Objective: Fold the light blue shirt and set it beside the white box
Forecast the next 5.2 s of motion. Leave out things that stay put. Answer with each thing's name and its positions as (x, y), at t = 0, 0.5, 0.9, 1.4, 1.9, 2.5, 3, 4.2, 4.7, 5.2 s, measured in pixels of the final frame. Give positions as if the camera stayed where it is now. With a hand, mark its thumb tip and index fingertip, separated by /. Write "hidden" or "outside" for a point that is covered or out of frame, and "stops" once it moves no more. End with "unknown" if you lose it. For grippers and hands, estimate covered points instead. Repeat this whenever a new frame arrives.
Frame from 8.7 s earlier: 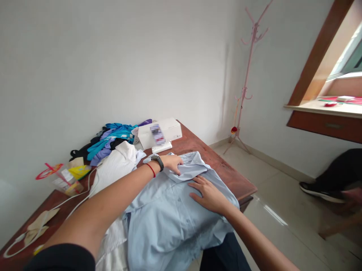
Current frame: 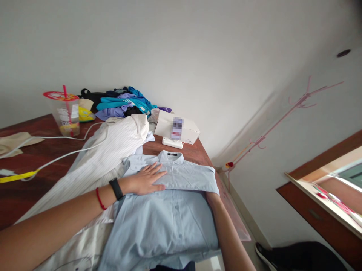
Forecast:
light blue shirt: (169, 208) (167, 207) (169, 208) (171, 212) (168, 205) (170, 206) (172, 200) (175, 206) (176, 209) (176, 206)
left hand: (164, 188)/(166, 172) (164, 186)/(166, 172) (164, 187)/(166, 172) (165, 187)/(167, 172) (153, 178)/(153, 164) (153, 178)/(153, 164) (155, 170)/(155, 158) (149, 164)/(155, 158) (157, 165)/(161, 156) (163, 171)/(164, 172)

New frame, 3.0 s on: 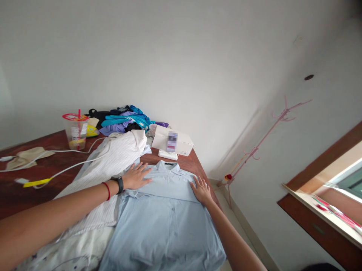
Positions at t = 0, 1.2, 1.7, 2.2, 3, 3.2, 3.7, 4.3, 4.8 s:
light blue shirt: (167, 211) (169, 217) (169, 219) (169, 215) (165, 218) (164, 219) (160, 217) (162, 214) (159, 216)
left hand: (151, 180)/(151, 170) (146, 174)/(152, 169) (153, 175)/(156, 167) (157, 180)/(158, 181) (156, 183)/(159, 182) (156, 184)/(159, 182) (155, 186)/(158, 184) (180, 173)/(177, 177) (178, 178)/(177, 181)
right hand: (191, 183)/(194, 176) (203, 183)/(205, 183) (210, 203)/(214, 209) (208, 191)/(208, 196) (182, 185)/(180, 182) (177, 187)/(175, 185) (175, 186)/(174, 185) (175, 183)/(174, 184) (176, 191)/(178, 187)

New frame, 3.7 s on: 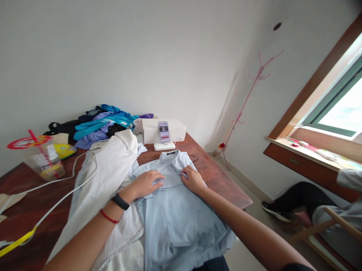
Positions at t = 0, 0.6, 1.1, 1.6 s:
left hand: (163, 183)/(165, 180) (183, 162)/(181, 166) (183, 168)/(182, 170) (182, 166)/(181, 169)
right hand: (182, 175)/(181, 175) (181, 173)/(181, 174) (184, 180)/(185, 175) (226, 244)/(223, 241)

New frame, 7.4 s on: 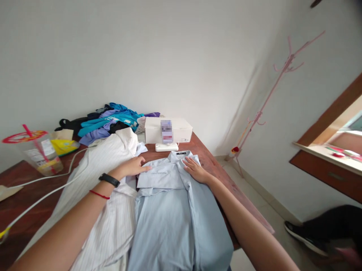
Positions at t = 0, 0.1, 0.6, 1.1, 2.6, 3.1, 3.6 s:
light blue shirt: (178, 211) (178, 211) (182, 212) (195, 220) (201, 216) (206, 224) (204, 218)
left hand: (153, 167)/(146, 164) (153, 169)/(147, 163) (158, 165)/(161, 154) (195, 154)/(194, 153) outside (235, 241)/(229, 214) (215, 260)/(208, 216)

